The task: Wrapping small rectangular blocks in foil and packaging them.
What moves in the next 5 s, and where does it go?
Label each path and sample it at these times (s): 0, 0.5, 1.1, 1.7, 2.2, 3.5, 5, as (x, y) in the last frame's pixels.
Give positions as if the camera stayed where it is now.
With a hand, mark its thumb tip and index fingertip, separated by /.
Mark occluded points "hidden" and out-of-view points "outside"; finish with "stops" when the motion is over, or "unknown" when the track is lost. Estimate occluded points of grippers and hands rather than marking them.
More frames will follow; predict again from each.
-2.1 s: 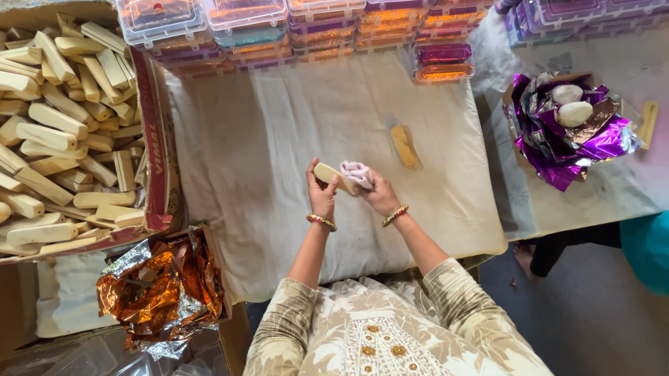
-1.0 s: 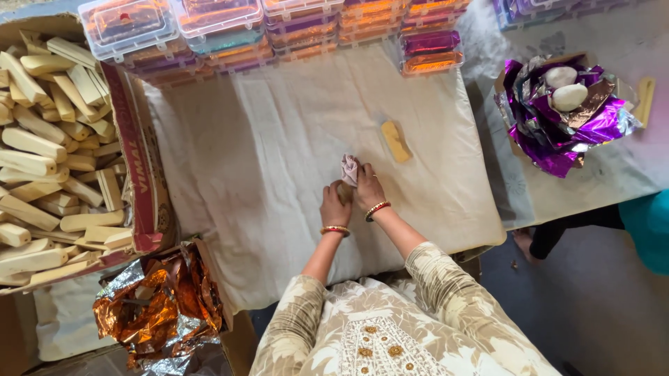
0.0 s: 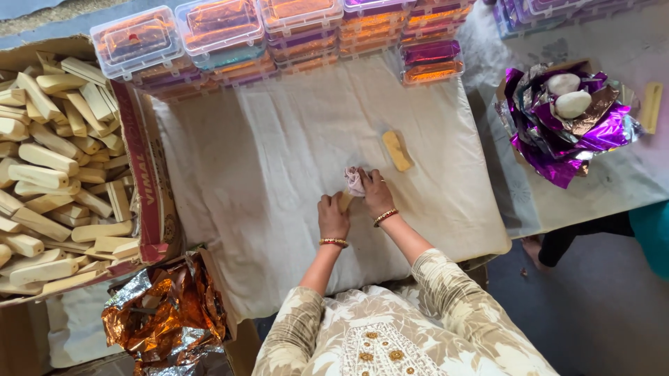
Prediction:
pink cloth: (355, 182) (349, 197) (358, 182) (357, 197) (360, 193) (359, 188) (364, 210)
pale wooden block: (345, 200) (348, 183) (343, 189) (355, 175) (345, 180) (349, 198) (361, 187)
left hand: (346, 211)/(341, 193) (354, 206)/(340, 185) (337, 198)/(339, 184) (351, 202)/(346, 180) (338, 186)/(349, 175) (346, 208)/(342, 197) (363, 209)/(356, 199)
right hand: (366, 190)/(359, 168) (353, 212)/(353, 185) (372, 186)/(359, 170) (361, 208)/(360, 191) (365, 197)/(366, 187) (367, 196)/(361, 180) (375, 224)/(365, 205)

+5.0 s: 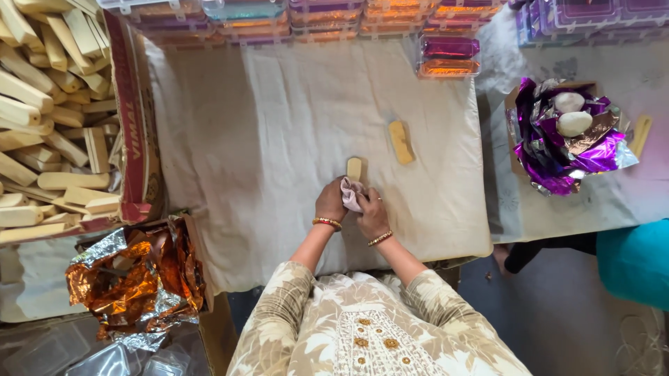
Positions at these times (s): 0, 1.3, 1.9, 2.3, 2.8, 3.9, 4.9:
pink cloth: (352, 194) (386, 174) (336, 179) (363, 165) (339, 180) (353, 162) (345, 167)
pale wooden block: (353, 171) (351, 169) (345, 170) (340, 171) hidden (343, 178) (341, 190)
left hand: (352, 193)/(346, 183) (345, 179)/(341, 169) (334, 183)/(330, 170) (334, 181)/(331, 171) (327, 178)/(330, 173) (336, 185)/(334, 184) (346, 204)/(337, 180)
right hand: (361, 210)/(354, 189) (381, 180)/(390, 170) (348, 176)/(342, 160) (363, 165)/(358, 152) (348, 188)/(333, 171) (363, 169)/(356, 150) (354, 174)/(349, 157)

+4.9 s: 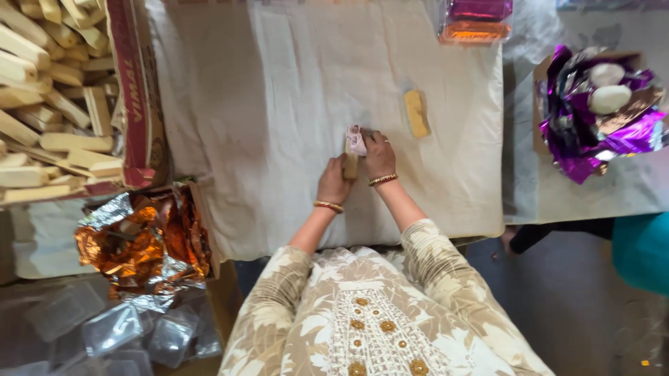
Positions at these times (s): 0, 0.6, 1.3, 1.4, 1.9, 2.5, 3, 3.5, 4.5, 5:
pink cloth: (355, 140) (353, 172) (351, 166) (352, 173) (350, 175) (343, 165) (356, 168) (390, 135) (339, 163) (401, 120)
pale wooden block: (350, 164) (351, 148) (357, 150) (351, 149) (340, 158) (336, 144) (346, 151) (322, 144) (331, 140) (326, 147)
yellow wooden block with dark mark: (417, 113) (417, 113) (417, 113) (417, 113) (417, 113) (417, 113) (417, 113) (417, 113) (417, 113) (387, 129)
left hand: (355, 179)/(346, 154) (345, 152)/(345, 130) (355, 182)/(345, 164) (349, 177)/(339, 161) (340, 150)/(352, 139) (341, 170)/(330, 155) (334, 160)/(345, 144) (322, 159)/(317, 149) (327, 165)/(319, 148) (317, 165)/(316, 152)
right hand: (364, 148)/(360, 130) (351, 180)/(354, 159) (356, 174)/(352, 153) (353, 185)/(352, 162) (351, 176)/(353, 164) (347, 169)/(345, 150) (358, 165)/(356, 158) (391, 135)/(393, 127) (346, 163)/(349, 146) (407, 126)/(401, 109)

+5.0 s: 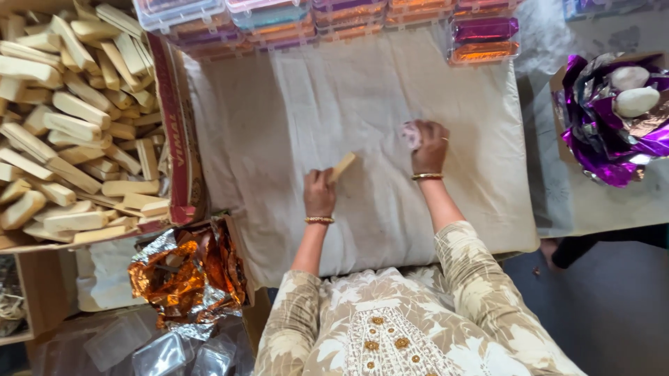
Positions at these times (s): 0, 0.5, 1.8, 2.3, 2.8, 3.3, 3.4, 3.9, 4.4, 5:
pink cloth: (412, 136) (384, 173) (402, 156) (395, 156) (378, 173) (381, 163) (379, 157) (374, 184) (383, 175) (413, 165)
pale wooden block: (342, 166) (341, 170) (330, 173) (330, 173) (330, 173) (330, 173) (330, 173) (330, 173) (330, 173) (337, 170)
yellow wooden block with dark mark: (401, 147) (373, 161) (381, 165) (380, 163) (371, 160) (366, 170) (368, 171) (367, 179) (365, 188) (340, 165)
left hand: (334, 184)/(332, 172) (333, 182)/(332, 178) (377, 177)/(372, 165) (380, 174)/(375, 163) (367, 172)/(366, 148) (363, 179)/(360, 173) (373, 178)/(365, 174) (363, 175)/(364, 156) (365, 202)/(358, 189) (337, 182)/(328, 170)
right hand: (419, 141)/(411, 125) (386, 178)/(387, 163) (410, 160)/(405, 144) (402, 163)/(398, 144) (377, 186)/(381, 160) (392, 170)/(386, 155) (385, 167)/(383, 149) (370, 199)/(378, 175) (391, 182)/(389, 170) (408, 172)/(414, 163)

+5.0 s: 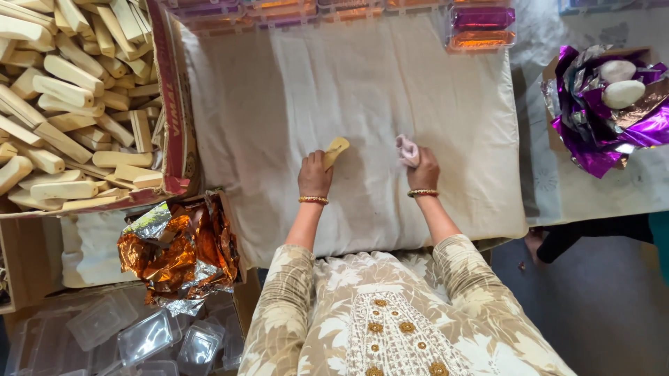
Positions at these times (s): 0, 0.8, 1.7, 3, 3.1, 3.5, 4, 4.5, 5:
pink cloth: (408, 151) (425, 144) (425, 144) (425, 144) (425, 144) (425, 144) (425, 144) (419, 144) (420, 143)
pale wooden block: (332, 155) (362, 168) (366, 143) hidden hidden hidden hidden hidden hidden
yellow wooden block with dark mark: (336, 149) (362, 164) (366, 138) (358, 129) stops
left hand: (332, 167)/(323, 154) (354, 178)/(353, 156) (350, 152)/(356, 127) (324, 200)/(310, 174) (310, 205)/(294, 183) (285, 211)/(262, 197) (286, 215)/(258, 200) (289, 213)/(259, 200) (227, 163)/(228, 180)
right hand: (404, 158)/(410, 149) (377, 169)/(370, 151) (379, 147)/(377, 127) (467, 174)/(495, 165) (492, 186)/(525, 185) (521, 203)/(525, 208) (506, 192)/(519, 184) (407, 175)/(418, 148) (408, 166)/(424, 147)

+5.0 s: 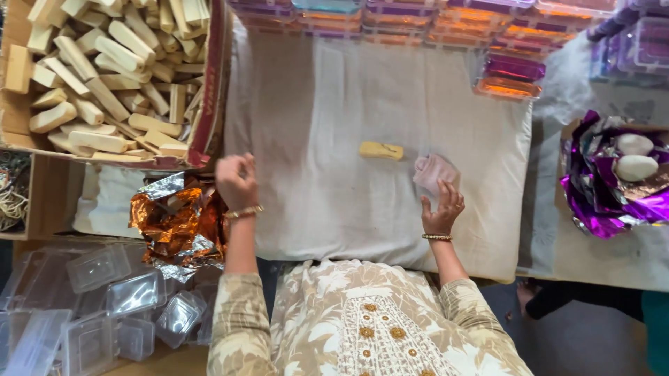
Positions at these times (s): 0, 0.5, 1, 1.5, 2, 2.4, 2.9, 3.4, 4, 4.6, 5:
pale rounded wooden block: (155, 125) (155, 125) (148, 128) (141, 131) (135, 134) (197, 85) (379, 168) (283, 127) hidden hidden hidden
pale wooden block: (164, 141) hidden hidden hidden hidden (226, 86) (392, 170) (409, 185) (396, 193) (389, 201) (378, 182)
pale wooden block: hidden hidden hidden hidden hidden hidden hidden hidden (126, 84) (106, 89) (292, 131)
left hand: (249, 153)/(246, 169) (177, 132)/(169, 120) (166, 134)/(163, 118) (149, 143)/(146, 140) (137, 156)/(117, 141) (223, 113)/(214, 96) (384, 184)/(383, 169) (274, 142)/(269, 120) (145, 108)/(128, 97) (125, 92)/(119, 80) (288, 136)/(278, 108)
right hand: (420, 194)/(439, 179) (414, 201)/(444, 181) (413, 204)/(441, 181) (411, 205)/(439, 182) (413, 204)/(438, 181) (424, 189)/(432, 177) (395, 181)/(398, 164) (400, 198)/(411, 182) (390, 203)/(402, 191) (383, 210)/(396, 198) (374, 194)/(381, 180)

